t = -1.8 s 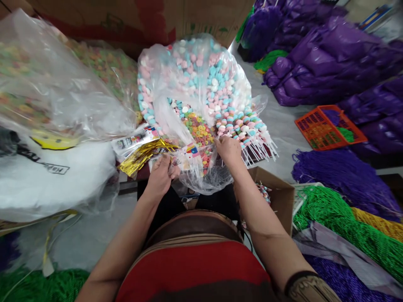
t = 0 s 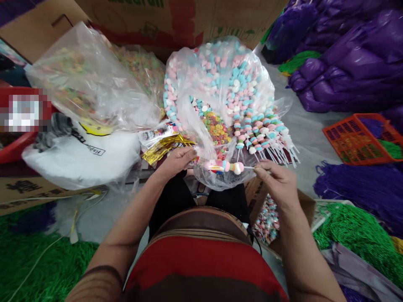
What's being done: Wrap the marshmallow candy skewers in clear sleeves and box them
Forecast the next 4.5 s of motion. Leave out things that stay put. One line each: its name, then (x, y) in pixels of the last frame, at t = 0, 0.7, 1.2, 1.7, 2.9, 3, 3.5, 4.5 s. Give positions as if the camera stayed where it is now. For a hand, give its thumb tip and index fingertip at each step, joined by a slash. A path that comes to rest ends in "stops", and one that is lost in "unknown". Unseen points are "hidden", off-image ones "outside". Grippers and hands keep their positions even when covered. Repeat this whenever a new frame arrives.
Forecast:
clear printed candy sleeve: (201, 161) (209, 143) (198, 145) (200, 139) (209, 161) (208, 160) (204, 148) (204, 156)
pastel marshmallow skewer: (225, 167) (223, 157) (212, 154) (209, 149) (210, 165) (209, 164) (208, 152) (207, 162)
left hand: (197, 150)/(191, 161) (216, 151)/(215, 149) (208, 155)/(211, 144) (224, 148)/(216, 154) (211, 144)/(212, 154) (210, 142)/(212, 153) (216, 146)/(214, 138) (203, 135)/(204, 145)
right hand: (254, 168)/(251, 171) (243, 171)/(239, 181) (225, 171)/(220, 179) (220, 177)/(211, 181) (208, 171)/(208, 180) (208, 172)/(206, 178) (219, 172)/(216, 176) (218, 166)/(216, 164)

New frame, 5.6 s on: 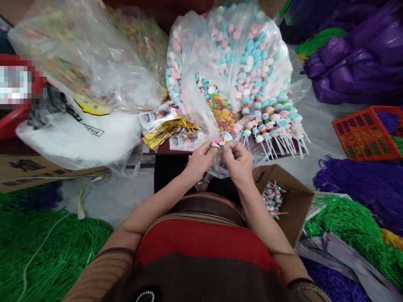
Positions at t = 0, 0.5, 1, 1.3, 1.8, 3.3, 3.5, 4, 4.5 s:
clear printed candy sleeve: (227, 137) (219, 128) (222, 130) (222, 131) (224, 132) (224, 134) stops
pastel marshmallow skewer: (227, 137) (218, 131) (221, 132) (221, 134) (223, 134) (222, 137) stops
left hand: (222, 145)/(220, 147) (214, 142)/(210, 150) unknown
right hand: (223, 147)/(222, 151) (231, 143)/(229, 140) (221, 145)/(217, 145) (220, 146)/(217, 145) (219, 149)/(217, 150) (224, 148)/(220, 148) (222, 148)/(217, 147) stops

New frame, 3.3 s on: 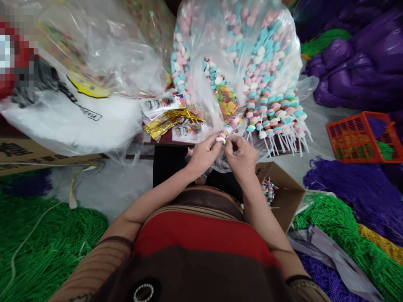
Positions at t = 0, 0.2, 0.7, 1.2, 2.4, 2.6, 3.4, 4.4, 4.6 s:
left hand: (220, 142)/(225, 133) (218, 142)/(224, 132) (218, 143)/(222, 133) (218, 143)/(222, 133) (221, 138)/(216, 146) (222, 139)/(219, 142) (218, 136)/(219, 138) (216, 137)/(213, 146) (219, 138)/(217, 145)

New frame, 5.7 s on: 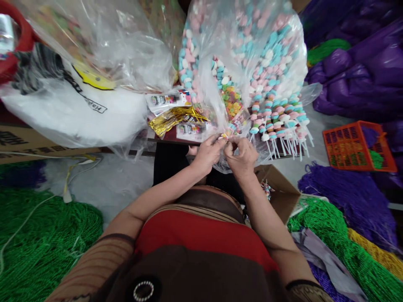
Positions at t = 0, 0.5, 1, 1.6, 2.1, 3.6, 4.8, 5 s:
clear printed candy sleeve: (234, 123) (221, 113) (210, 125) (209, 128) (208, 127) (212, 128) (231, 119) (232, 122)
pastel marshmallow skewer: (232, 126) (222, 119) (213, 131) (212, 132) (212, 134) (215, 133) (232, 122) (233, 125)
left hand: (228, 136)/(226, 138) (228, 135)/(226, 130) (195, 101)/(201, 101) (205, 106)/(210, 109) (218, 119)/(218, 123) (215, 126)/(221, 126) (229, 134)/(216, 123) (234, 141)/(225, 136)
right hand: (230, 141)/(227, 142) (225, 145)/(220, 142) (227, 152)/(221, 150) (227, 152)/(222, 150) (222, 152)/(219, 147) (218, 145)/(218, 150) (235, 153)/(230, 140) (234, 155)/(230, 140)

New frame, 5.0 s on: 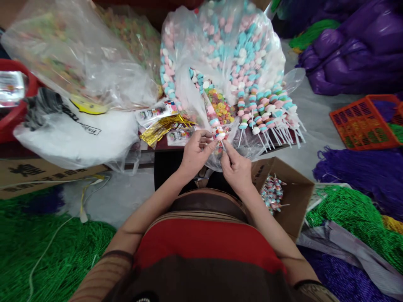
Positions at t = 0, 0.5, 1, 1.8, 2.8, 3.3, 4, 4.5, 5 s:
clear printed candy sleeve: (214, 122) (213, 123) (210, 129) (206, 130) (213, 133) (202, 141) (204, 142) stops
pastel marshmallow skewer: (215, 125) (215, 126) (212, 133) (207, 132) (214, 135) (203, 141) (205, 144) stops
left hand: (218, 140)/(210, 137) (212, 141)/(215, 141) (213, 144)/(214, 146) (210, 141)/(211, 143) (216, 141)/(215, 145) (206, 128)/(206, 134) (207, 131)/(209, 138) (206, 130)/(211, 138) (200, 127)/(207, 133)
right hand: (223, 153)/(217, 140) (224, 154)/(217, 143) (222, 158)/(216, 141) (215, 147)/(213, 136) (228, 143)/(223, 142) (217, 158)/(212, 154) (217, 155)/(215, 147) (225, 151)/(220, 149) (220, 153)/(214, 155)

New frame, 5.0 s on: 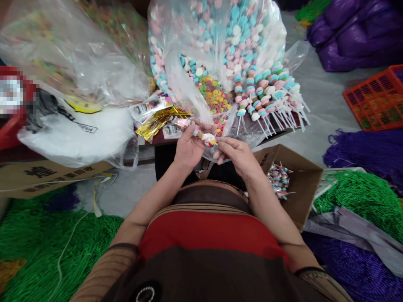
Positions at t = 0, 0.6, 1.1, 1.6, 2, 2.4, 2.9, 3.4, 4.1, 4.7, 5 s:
clear printed candy sleeve: (200, 134) (208, 122) (202, 122) (200, 125) (197, 127) (197, 128) (196, 126) (196, 129) (201, 131) (204, 133) (195, 132)
pastel marshmallow skewer: (201, 135) (208, 123) (203, 123) (200, 126) (198, 128) (198, 129) (197, 127) (197, 130) (201, 132) (204, 135) (197, 134)
left hand: (193, 117)/(200, 123) (215, 138)/(211, 138) (204, 137)/(206, 137) (203, 137)/(201, 136) (206, 138)/(205, 140) (204, 137)/(203, 139) (205, 132)/(202, 138) (190, 120)/(197, 120) (197, 112)/(209, 118) (197, 114)/(209, 125) (181, 114)/(196, 115)
right hand: (215, 142)/(210, 145) (221, 139)/(217, 143) (213, 140)/(211, 132) (213, 141)/(205, 133) (210, 141)/(202, 137) (208, 131)/(207, 129) (213, 131)/(205, 130) (221, 132)/(216, 131) (228, 148)/(221, 141) (222, 152)/(220, 148) (228, 147)/(225, 147)

